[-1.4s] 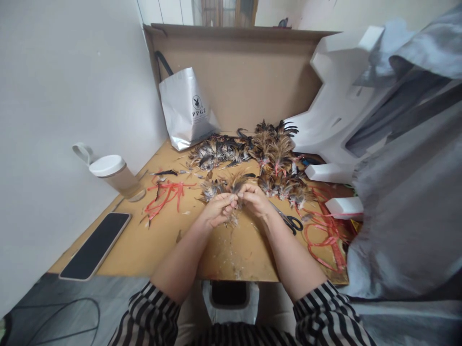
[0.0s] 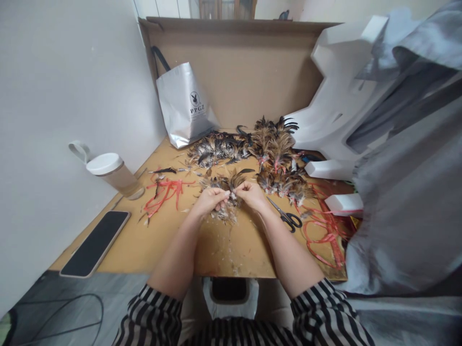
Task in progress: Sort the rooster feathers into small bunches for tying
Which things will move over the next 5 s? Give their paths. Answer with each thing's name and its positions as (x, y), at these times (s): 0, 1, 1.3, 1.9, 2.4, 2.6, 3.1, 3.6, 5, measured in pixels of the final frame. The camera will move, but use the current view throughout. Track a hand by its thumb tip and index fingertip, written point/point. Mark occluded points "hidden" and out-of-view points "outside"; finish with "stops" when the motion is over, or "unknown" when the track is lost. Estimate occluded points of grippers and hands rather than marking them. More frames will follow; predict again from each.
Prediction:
right hand: (234, 191)/(237, 193) (231, 194)/(232, 196) (230, 195)/(232, 199) (231, 194)/(227, 195) (230, 194)/(228, 199) (230, 195)/(229, 198) stops

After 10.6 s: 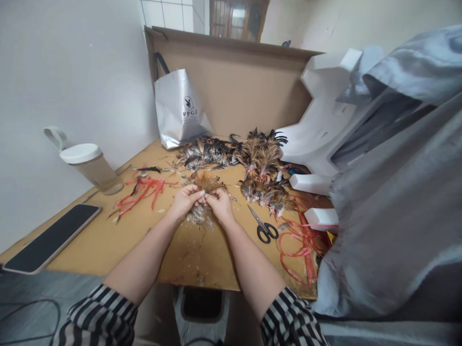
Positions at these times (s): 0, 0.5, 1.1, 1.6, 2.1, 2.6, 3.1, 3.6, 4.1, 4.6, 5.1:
golden-brown feather bunch: (206, 183) (205, 183) (209, 183) (213, 181) (280, 194) (278, 196) hidden hidden hidden hidden hidden
slim brown and white feather bunch: hidden hidden hidden hidden hidden hidden hidden hidden hidden (215, 194) (205, 195)
left hand: (205, 194)/(200, 195) (205, 192)/(199, 195) (206, 196)/(204, 193) (208, 197)/(207, 194) (204, 192)/(203, 193) (199, 189)/(200, 191) (190, 183)/(191, 186) (194, 184)/(194, 187) (198, 187)/(197, 190) (205, 194)/(206, 195) (207, 200)/(208, 201)
right hand: (204, 195)/(207, 195) (203, 195)/(206, 198) (207, 193)/(211, 197) (211, 188)/(215, 194) (273, 195)/(276, 196) (274, 200)/(283, 193) (245, 185)/(244, 182) (230, 192)/(229, 195) (223, 199)/(225, 202) (217, 191)/(220, 192) (205, 197)/(208, 197)

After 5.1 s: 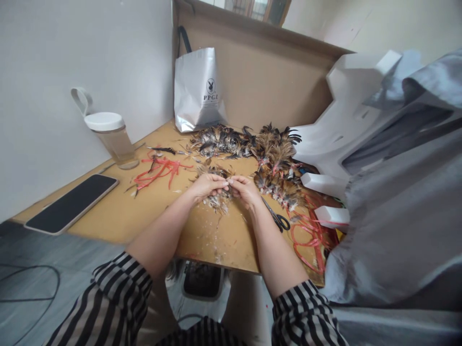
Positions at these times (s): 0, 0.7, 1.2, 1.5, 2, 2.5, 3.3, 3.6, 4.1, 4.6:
slim brown and white feather bunch: (227, 179) (233, 179) (235, 173) (233, 173) (226, 176) (224, 174) (227, 173) stops
left hand: (229, 184)/(229, 186) (229, 188)/(227, 189) (230, 203)/(232, 207) (227, 180)/(227, 179) (227, 178)/(225, 179) (227, 180)/(224, 179) (227, 181)/(226, 181) stops
right hand: (229, 180)/(229, 181) (237, 185)/(237, 187) (236, 182)/(237, 183) (233, 181)/(233, 182) (233, 180)/(234, 182) (240, 183)/(242, 185) (232, 178)/(234, 182) stops

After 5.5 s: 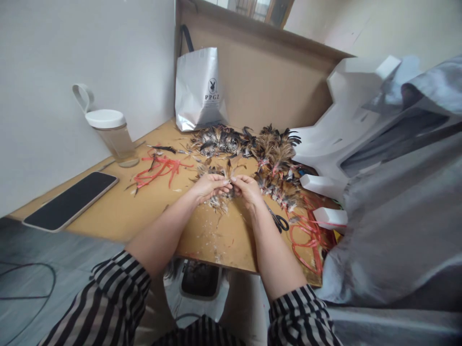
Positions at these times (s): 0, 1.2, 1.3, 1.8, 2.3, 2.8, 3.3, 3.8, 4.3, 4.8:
slim brown and white feather bunch: (229, 172) (231, 175) (231, 175) (228, 174) (231, 165) (228, 170) (231, 170) (229, 169) (224, 163) (220, 161)
left hand: (229, 182)/(230, 183) (232, 185)/(229, 185) (232, 186)/(229, 185) (227, 184)/(228, 182) (231, 179)/(228, 180) (229, 180)/(230, 181) (229, 183)/(230, 183) (230, 182)/(231, 182) (226, 178)/(228, 176) (224, 176)/(225, 174)
right hand: (232, 178)/(234, 181) (233, 175)/(235, 180) (237, 173)/(238, 179) (242, 172)/(242, 177) (237, 172)/(235, 178) (233, 175)/(236, 182) (230, 177)/(232, 182) (232, 176)/(231, 179) (226, 182)/(226, 176) (246, 177)/(245, 178)

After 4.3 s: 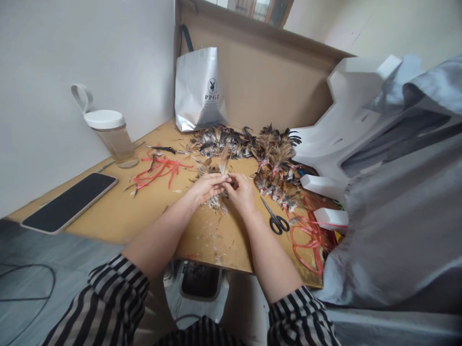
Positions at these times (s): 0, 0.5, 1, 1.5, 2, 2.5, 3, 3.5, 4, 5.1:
right hand: (226, 183)/(226, 176) (247, 178)/(245, 179) (255, 195)/(254, 195) (242, 176)/(242, 179) (232, 178)/(233, 178) (232, 177)/(233, 180) (244, 180)/(244, 184) (245, 191)/(244, 193) (238, 180)/(237, 181) (226, 186)/(226, 188)

